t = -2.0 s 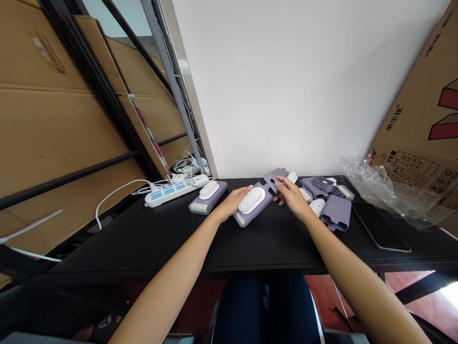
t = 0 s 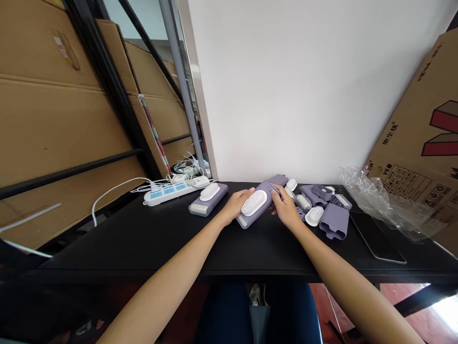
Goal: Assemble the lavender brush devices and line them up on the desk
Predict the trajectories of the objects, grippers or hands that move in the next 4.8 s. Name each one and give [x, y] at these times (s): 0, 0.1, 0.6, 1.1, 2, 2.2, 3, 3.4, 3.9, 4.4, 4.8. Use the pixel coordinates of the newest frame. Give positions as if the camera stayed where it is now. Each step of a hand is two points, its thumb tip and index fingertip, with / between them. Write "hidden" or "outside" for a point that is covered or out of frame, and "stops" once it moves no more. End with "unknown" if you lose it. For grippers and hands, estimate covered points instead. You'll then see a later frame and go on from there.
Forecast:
lavender brush device with white oval handle: [255, 205] [255, 205] [236, 200] [234, 197] [220, 200] stops
short lavender end cap: [267, 189] [266, 188] [244, 187] [243, 189] [238, 188] stops
short lavender end cap with hole: hidden hidden [284, 197] [279, 197] [269, 204] [269, 204] [269, 204] [269, 204] [262, 206] [258, 206] [258, 211]
metal coil spring: hidden hidden [278, 232] [278, 232] [278, 232] [278, 232] [261, 219] hidden hidden hidden hidden
white roller insert: hidden hidden hidden hidden hidden hidden [281, 198] [279, 198] [277, 198] [301, 177] [293, 184]
left hand: [255, 188]/[257, 198] [254, 188]/[256, 197] [230, 189]/[234, 191] [234, 187]/[233, 180] [248, 196]/[249, 194] [258, 205]/[260, 202] [252, 225]/[263, 217] [247, 204]/[255, 195] [259, 209]/[263, 200] [252, 206]/[254, 199] [248, 207]/[250, 203]
right hand: [271, 192]/[267, 185] [272, 190]/[268, 184] [301, 180]/[297, 178] [284, 193]/[283, 189] [283, 195]/[280, 191] [291, 198]/[290, 193] [286, 195]/[288, 192] [287, 200]/[287, 195] [279, 201]/[281, 197] [298, 181]/[307, 175] [290, 189]/[294, 182]

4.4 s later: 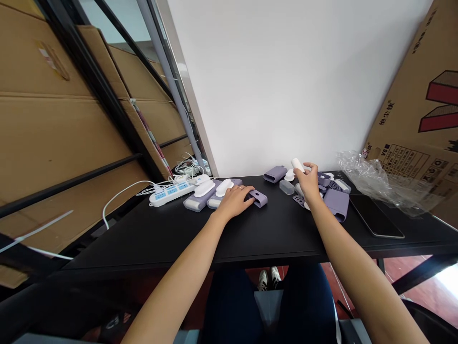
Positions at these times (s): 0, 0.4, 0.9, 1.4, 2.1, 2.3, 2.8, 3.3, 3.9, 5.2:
long lavender perforated housing: [276, 174] [276, 174] [275, 172] [266, 165] [258, 183] stops
white roller insert: [298, 165] [291, 174] [269, 184] [282, 167] [291, 166] [287, 168] [282, 170] [280, 171] [278, 177] [273, 172]
left hand: [253, 198]/[254, 191] [249, 199]/[251, 195] [248, 197]/[246, 195] [250, 186]/[248, 179] [258, 193]/[252, 180] [257, 193]/[252, 180] [257, 192]/[252, 181] [258, 193]/[253, 182] [258, 193]/[252, 181] [257, 188]/[250, 180]
right hand: [296, 169]/[304, 163] [289, 178]/[292, 171] [266, 185]/[274, 180] [276, 165]/[276, 168] [289, 158]/[286, 168] [282, 162]/[282, 169] [275, 167]/[279, 172] [274, 179]/[271, 174] [277, 170]/[269, 174] [280, 164]/[265, 169]

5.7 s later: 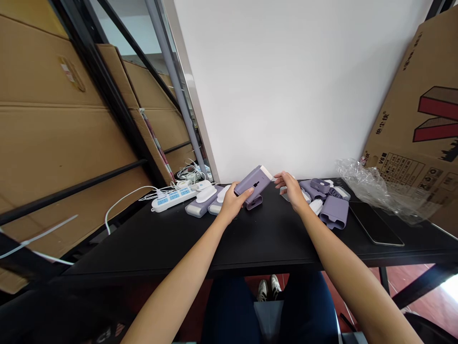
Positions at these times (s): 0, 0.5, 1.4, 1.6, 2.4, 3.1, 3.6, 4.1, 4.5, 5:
long lavender perforated housing: [253, 184] [252, 184] [255, 189] [254, 189] [254, 189] [253, 190] [253, 190] [256, 191] [271, 183] [274, 193]
white roller insert: [267, 173] [266, 173] [270, 176] [269, 176] [270, 177] [269, 177] [269, 178] [273, 184] [290, 175] [287, 185]
clear plastic cover: [284, 193] [283, 192] [275, 177] [274, 177] [273, 176] [273, 176] [271, 178] [276, 183] [293, 173] [289, 182]
left hand: [253, 188]/[247, 187] [253, 188]/[247, 187] [256, 191]/[251, 188] [256, 191]/[251, 188] [256, 191]/[251, 188] [255, 190]/[250, 187] [255, 192]/[250, 189] [259, 196]/[252, 191] [242, 184]/[244, 187] [251, 205]/[253, 196]
right hand: [283, 172]/[275, 177] [284, 196]/[286, 192] [275, 179]/[273, 172] [275, 179]/[273, 171] [275, 177]/[272, 170] [274, 180]/[272, 172] [271, 182]/[269, 173] [266, 189]/[267, 180] [286, 171]/[286, 175] [283, 182]/[289, 180]

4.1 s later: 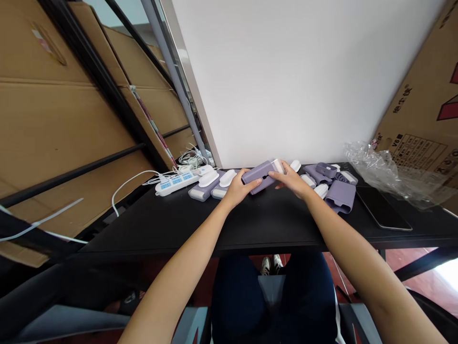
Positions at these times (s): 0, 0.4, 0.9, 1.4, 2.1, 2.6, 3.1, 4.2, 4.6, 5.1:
long lavender perforated housing: [259, 173] [275, 164] [278, 177] [274, 176] stops
metal coil spring: hidden [241, 190] hidden hidden hidden [252, 174] [292, 156] [274, 180] [266, 178] [266, 179]
white roller insert: [278, 166] [295, 157] [291, 169] [288, 174] stops
clear plastic cover: [281, 166] [298, 156] [294, 166] [290, 175] stops
small lavender slotted plate: hidden hidden hidden [304, 191] [287, 190] [281, 195] [281, 195] [268, 183] [263, 179] [263, 179]
left hand: [262, 180]/[255, 176] [244, 168]/[246, 171] [254, 189]/[256, 181] [255, 184]/[256, 177] [257, 177]/[264, 185] [245, 166]/[253, 171] [266, 189]/[267, 183] [264, 189]/[267, 181] [258, 181]/[258, 178] [259, 181]/[262, 175]
right hand: [269, 173]/[270, 164] [290, 154]/[290, 158] [287, 167]/[293, 164] [299, 178]/[304, 180] [288, 192]/[284, 185] [269, 183]/[265, 173] [286, 162]/[282, 154] [267, 188]/[268, 184] [267, 179]/[269, 181] [264, 187]/[268, 188]

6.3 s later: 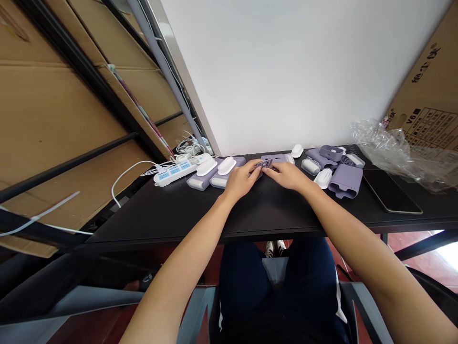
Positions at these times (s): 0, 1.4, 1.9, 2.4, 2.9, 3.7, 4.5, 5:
metal coil spring: [266, 164] [266, 164] [267, 163] [268, 163] [267, 164] [267, 166] [265, 168] [263, 146]
right hand: [264, 170]/[269, 178] [264, 169]/[270, 178] [264, 168]/[270, 169] [264, 168]/[271, 167] [265, 167]/[272, 168] [263, 171]/[271, 169] [262, 175]/[264, 163] [260, 169]/[262, 169]

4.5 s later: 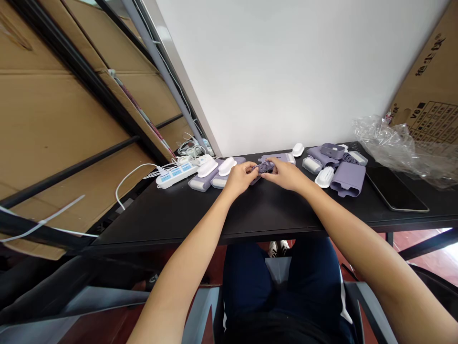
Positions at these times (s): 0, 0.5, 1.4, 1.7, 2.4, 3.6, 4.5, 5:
short lavender end cap with hole: [255, 179] [255, 179] [255, 179] [255, 179] [255, 179] [265, 185] [286, 149] [282, 151]
metal coil spring: [266, 167] [263, 146] [265, 151] [263, 161] [262, 161] [252, 147] [263, 163] [261, 165]
small lavender slotted plate: [263, 169] [259, 164] [261, 164] [262, 167] [261, 167] [243, 158] [253, 174] [252, 174]
left hand: [260, 169]/[260, 170] [257, 162]/[255, 163] [259, 165]/[260, 167] [261, 166]/[259, 169] [260, 163]/[261, 165] [238, 157]/[239, 158] [248, 170]/[249, 170] [247, 170]/[248, 170]
right hand: [262, 175]/[265, 163] [260, 168]/[262, 169] [261, 168]/[266, 169] [262, 168]/[267, 170] [266, 167]/[266, 155] [261, 191]/[260, 184] [287, 140]/[288, 144] [283, 143]/[285, 145]

